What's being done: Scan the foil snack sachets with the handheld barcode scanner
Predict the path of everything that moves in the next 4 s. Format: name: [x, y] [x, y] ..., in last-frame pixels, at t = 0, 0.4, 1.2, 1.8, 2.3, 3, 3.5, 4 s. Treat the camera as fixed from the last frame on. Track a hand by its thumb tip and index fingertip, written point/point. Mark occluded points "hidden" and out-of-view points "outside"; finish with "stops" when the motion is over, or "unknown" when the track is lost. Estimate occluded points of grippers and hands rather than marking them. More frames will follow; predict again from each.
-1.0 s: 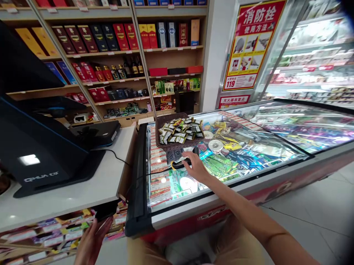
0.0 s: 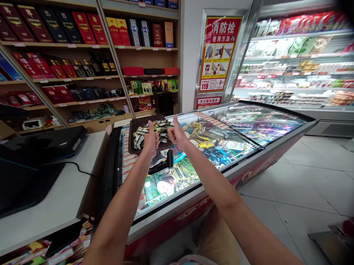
black handheld barcode scanner: [164, 163] [164, 163] [166, 164] [156, 125] [149, 124] [155, 124] [152, 123] [143, 121]
gold-edged foil snack sachet: hidden hidden hidden [175, 131] [172, 121] [179, 120] [180, 121] [189, 119]
left hand: [152, 120]/[154, 139] [153, 123]/[154, 140] [173, 169]/[166, 163] [159, 134]/[156, 131] [150, 128]/[146, 133] [157, 126]/[154, 131] [153, 124]/[150, 131] [147, 121]/[143, 130]

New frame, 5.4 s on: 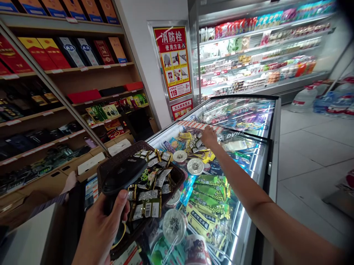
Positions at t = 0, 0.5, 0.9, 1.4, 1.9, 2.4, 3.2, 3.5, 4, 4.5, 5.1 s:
black handheld barcode scanner: [122, 177] [126, 178] [139, 180] [139, 179] [123, 178] [126, 179] [135, 178] [132, 178] [139, 179] [119, 179] [122, 179]
gold-edged foil snack sachet: hidden [168, 155] [177, 149] [180, 145] [182, 142] [184, 138] hidden hidden hidden hidden hidden
gold-edged foil snack sachet: hidden hidden hidden hidden hidden [160, 153] [171, 148] [188, 141] [171, 153] [189, 146] [190, 145]
left hand: [130, 189]/[125, 205] [133, 187]/[129, 202] [142, 190]/[139, 199] [143, 189]/[139, 196] [130, 188]/[124, 203] [132, 188]/[128, 202] [138, 189]/[135, 199] [137, 188]/[133, 199] [144, 191]/[140, 198] [129, 189]/[126, 195] [132, 188]/[126, 199]

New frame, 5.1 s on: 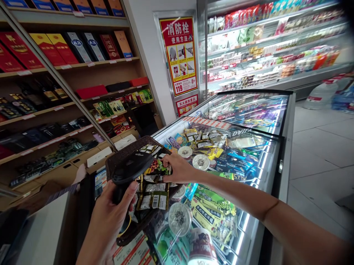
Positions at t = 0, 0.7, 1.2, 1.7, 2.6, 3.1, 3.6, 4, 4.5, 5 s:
black handheld barcode scanner: [130, 170] [132, 170] [139, 171] [128, 172] [135, 172] [141, 175] [134, 173] stops
gold-edged foil snack sachet: hidden [176, 142] [176, 144] [194, 141] hidden hidden hidden hidden hidden hidden
gold-edged foil snack sachet: hidden hidden hidden hidden [173, 154] [176, 153] [186, 145] [193, 140] hidden hidden
gold-edged foil snack sachet: hidden hidden hidden hidden hidden hidden [164, 173] [164, 173] [166, 151] [168, 149]
left hand: [140, 179]/[134, 189] [141, 179]/[136, 187] [147, 181]/[141, 189] [137, 181]/[131, 190] [141, 181]/[137, 193] [146, 184]/[142, 193] [139, 182]/[134, 193] stops
right hand: [163, 180]/[164, 167] [173, 140]/[176, 139] [178, 137]/[175, 137] [193, 133]/[192, 131] [174, 143]/[177, 144] [175, 140]/[178, 142] unknown

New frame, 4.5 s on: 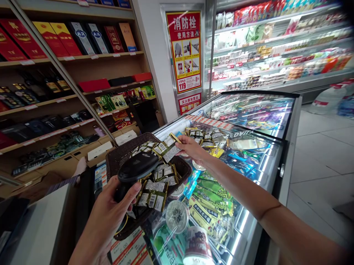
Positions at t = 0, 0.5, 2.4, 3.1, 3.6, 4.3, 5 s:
black handheld barcode scanner: [136, 169] [135, 169] [147, 177] [133, 171] [139, 173] [136, 172] [128, 169]
gold-edged foil snack sachet: hidden hidden hidden [162, 173] [172, 157] [172, 148] hidden
left hand: [142, 178]/[136, 190] [142, 180]/[136, 188] [150, 188]/[145, 183] [141, 181]/[135, 190] [144, 182]/[139, 189] [143, 183]/[136, 193] [137, 182]/[131, 186]
right hand: [172, 144]/[178, 145] [175, 142]/[180, 142] [174, 140]/[179, 143] [162, 172]/[175, 173] [173, 140]/[177, 147] [179, 139]/[180, 141] [166, 170]/[170, 163]

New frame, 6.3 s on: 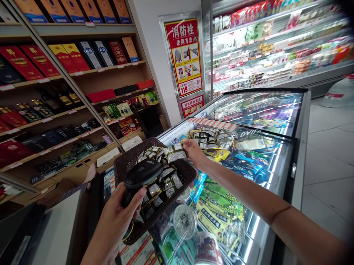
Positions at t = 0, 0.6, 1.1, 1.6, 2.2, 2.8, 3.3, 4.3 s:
black handheld barcode scanner: [142, 176] [132, 175] [134, 174] [134, 175] [139, 177] [132, 174] stops
gold-edged foil snack sachet: hidden [166, 173] [166, 174] [167, 170] [174, 152] [196, 134] hidden hidden
left hand: [148, 185]/[142, 196] [140, 184]/[135, 195] [141, 184]/[136, 192] [141, 186]/[136, 191] [145, 187]/[139, 198] [139, 185]/[136, 191] stops
right hand: [183, 146]/[184, 144] [170, 165]/[170, 163] [171, 168]/[174, 175] [173, 165]/[172, 168] [183, 146]/[183, 144] [194, 139]/[199, 136] [163, 179]/[159, 180] [171, 164]/[172, 161]

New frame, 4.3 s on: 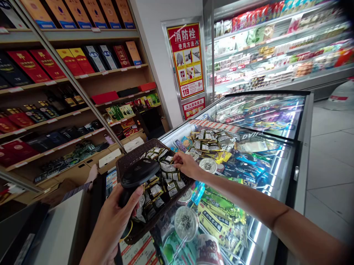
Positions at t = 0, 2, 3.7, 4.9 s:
black handheld barcode scanner: [138, 175] [148, 180] [141, 176] [120, 179]
left hand: [144, 185]/[140, 193] [153, 190]/[148, 196] [146, 187]/[141, 193] [132, 189]/[126, 196]

